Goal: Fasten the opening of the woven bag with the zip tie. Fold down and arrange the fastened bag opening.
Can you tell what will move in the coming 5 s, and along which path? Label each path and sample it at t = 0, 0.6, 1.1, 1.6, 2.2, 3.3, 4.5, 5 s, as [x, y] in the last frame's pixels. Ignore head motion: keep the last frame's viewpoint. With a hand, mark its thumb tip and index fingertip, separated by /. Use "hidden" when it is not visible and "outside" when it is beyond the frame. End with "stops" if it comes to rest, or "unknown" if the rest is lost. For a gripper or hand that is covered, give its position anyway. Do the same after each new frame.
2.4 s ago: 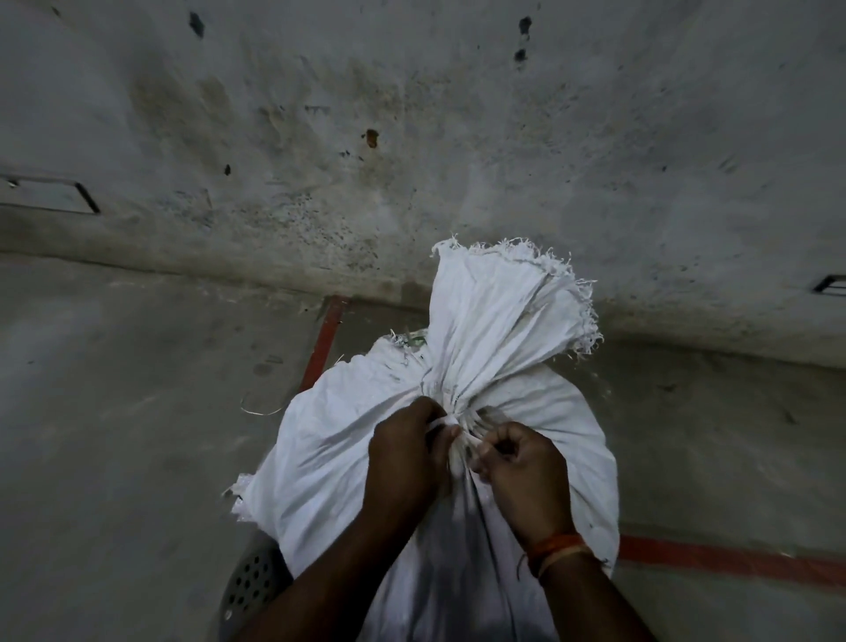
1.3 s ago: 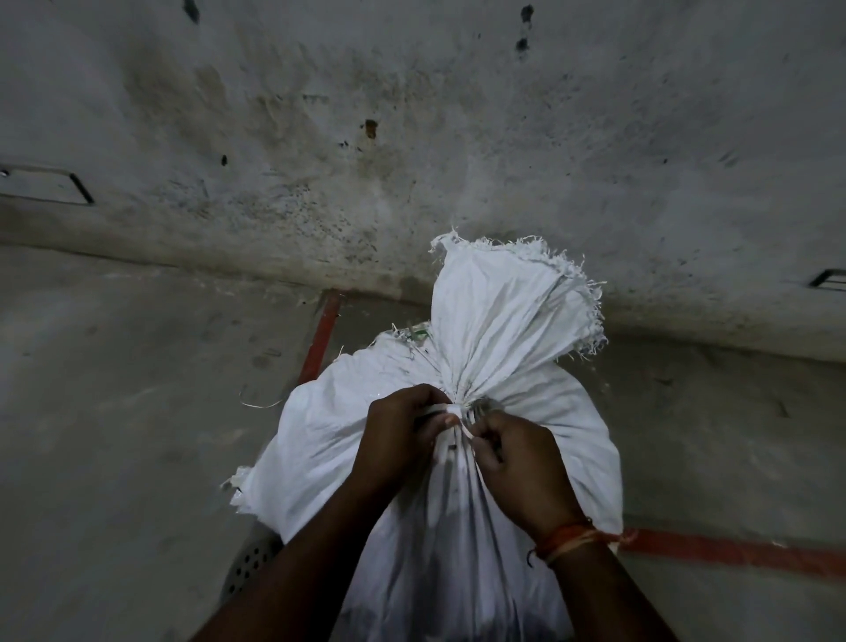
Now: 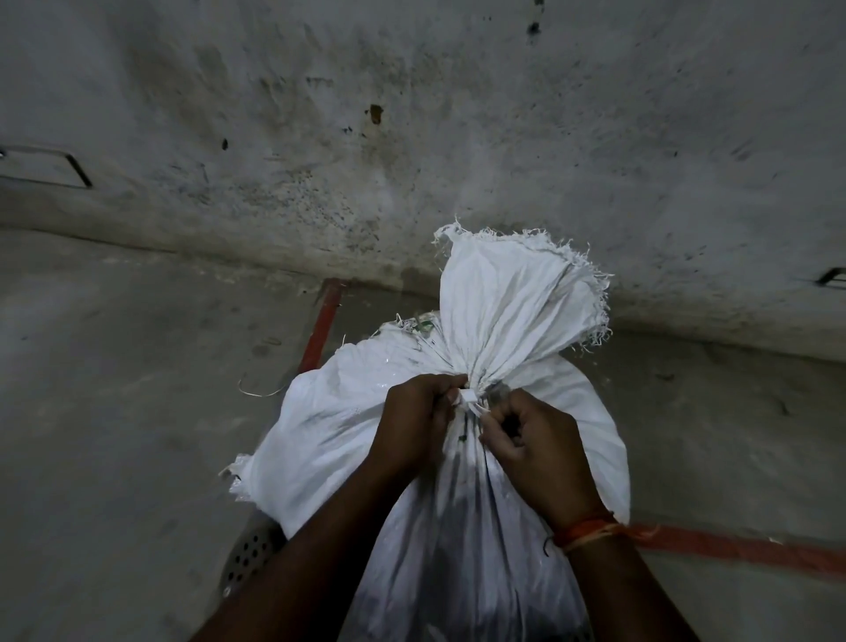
white woven bag: [449, 443] [452, 445] [453, 444] [454, 442] [451, 441] [449, 444] [496, 426] [511, 427]
white zip tie: [468, 397] [469, 401] [471, 404] [471, 402] [471, 407] [466, 414] [509, 452] [509, 452]
left hand: [449, 389]/[464, 376] [449, 397]/[472, 379] [446, 401]/[468, 379] [451, 395]/[475, 379] [460, 405]/[453, 373] [456, 411]/[446, 420] [570, 231]/[549, 203] [538, 166]/[535, 187]
right hand: [485, 420]/[499, 432] [470, 420]/[465, 379] [455, 421]/[476, 404] [464, 409]/[479, 404] [466, 418]/[478, 403] [495, 400]/[508, 398] [560, 210]/[533, 224] [616, 185]/[555, 219]

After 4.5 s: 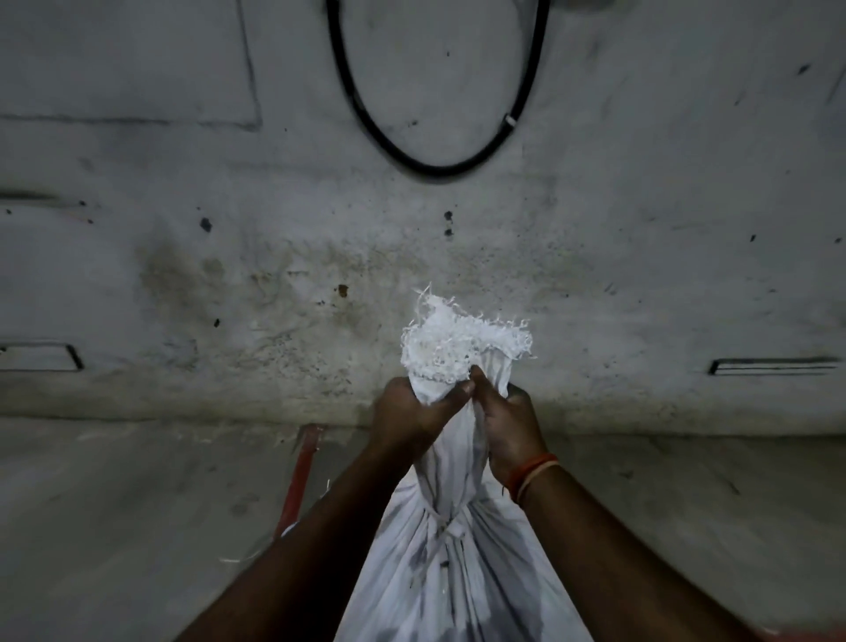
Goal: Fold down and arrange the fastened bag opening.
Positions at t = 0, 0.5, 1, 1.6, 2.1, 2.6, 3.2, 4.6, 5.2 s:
white woven bag: [453, 523] [465, 522] [454, 530] [453, 536] [450, 532] [442, 546] [442, 557] [451, 565] [449, 564]
left hand: [473, 383]/[461, 366] [448, 350]/[451, 358] [450, 354]/[451, 367] [440, 407]/[450, 418] [476, 411]/[428, 341] [461, 453]/[419, 450] [449, 430]/[444, 463] [464, 465]/[441, 418] [465, 464]/[447, 454]
right hand: [469, 368]/[456, 377] [497, 352]/[472, 370] [480, 367]/[484, 351] [478, 380]/[482, 358] [476, 405]/[462, 412] [464, 385]/[481, 413] [495, 451]/[474, 432] [474, 450]/[458, 454] [480, 457]/[476, 446]

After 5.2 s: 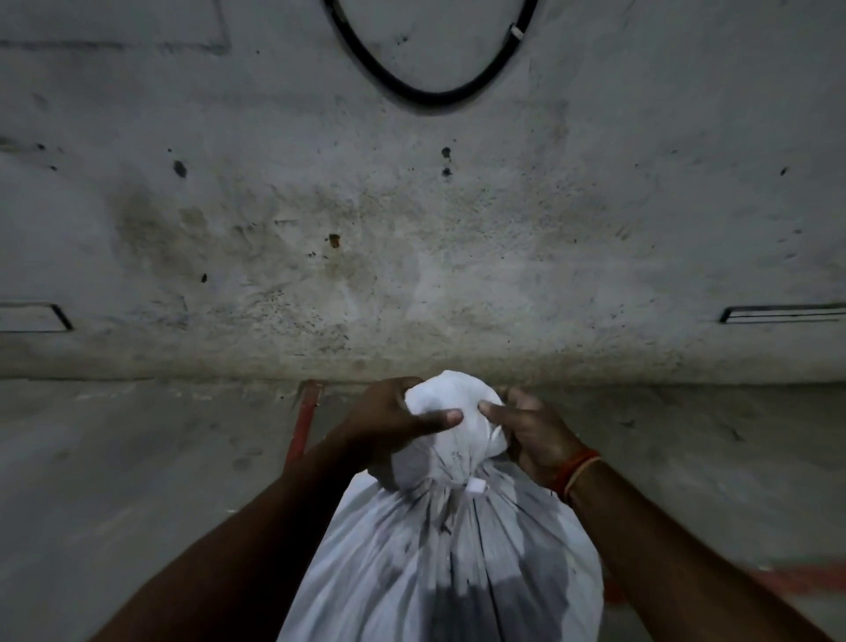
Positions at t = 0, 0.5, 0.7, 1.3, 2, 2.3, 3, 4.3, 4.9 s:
white woven bag: [447, 519] [447, 524] [450, 527] [432, 524] [432, 523] [435, 528] [426, 529] outside outside
left hand: [463, 417]/[445, 407] [446, 395]/[450, 408] [450, 391]/[463, 424] [438, 451]/[431, 438] [416, 449]/[409, 443] [415, 530]/[409, 453] [397, 526]/[394, 450] outside outside
right hand: [480, 409]/[476, 398] [471, 454]/[459, 381] [465, 468]/[440, 407] [469, 463]/[465, 465] [429, 556]/[455, 442] [473, 537]/[455, 451] [466, 509]/[457, 447] outside outside

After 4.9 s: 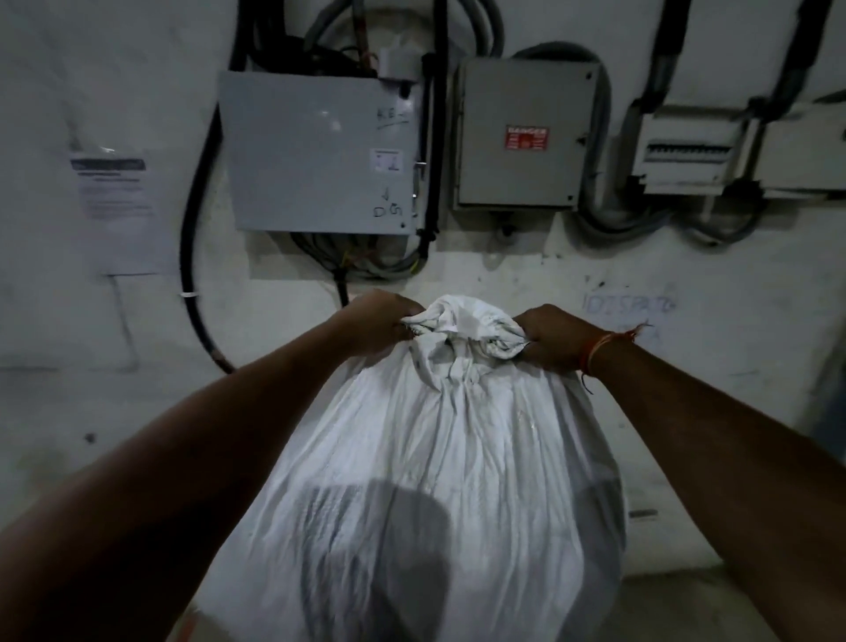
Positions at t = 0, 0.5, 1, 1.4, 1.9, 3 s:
white woven bag: [443, 483] [637, 435] [750, 405] [774, 440] [720, 528] [662, 627]
left hand: [415, 328]/[417, 327] [594, 325]/[593, 326] [702, 317]/[702, 312] [728, 364]/[705, 352] [671, 465]/[662, 444] [641, 616]/[617, 573]
right hand: [506, 349]/[521, 349] [680, 334]/[691, 334] [778, 322]/[783, 322] [785, 365]/[762, 372] [724, 474]/[705, 461] [694, 622]/[668, 585]

